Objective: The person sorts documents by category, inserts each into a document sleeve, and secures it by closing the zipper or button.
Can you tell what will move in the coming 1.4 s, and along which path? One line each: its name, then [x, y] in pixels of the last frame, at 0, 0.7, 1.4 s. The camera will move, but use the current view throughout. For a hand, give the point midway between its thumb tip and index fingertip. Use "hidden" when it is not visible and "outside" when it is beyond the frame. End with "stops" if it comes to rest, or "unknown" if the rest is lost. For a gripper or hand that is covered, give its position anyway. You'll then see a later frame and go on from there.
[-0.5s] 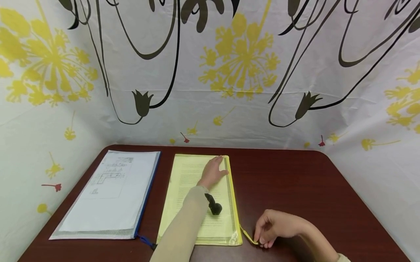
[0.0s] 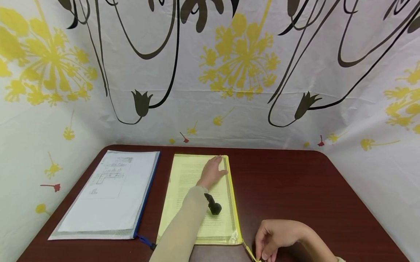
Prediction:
yellow zipper pull cord: [250, 253] [253, 249] [250, 240]
right hand: [266, 259] [266, 251] [262, 233]

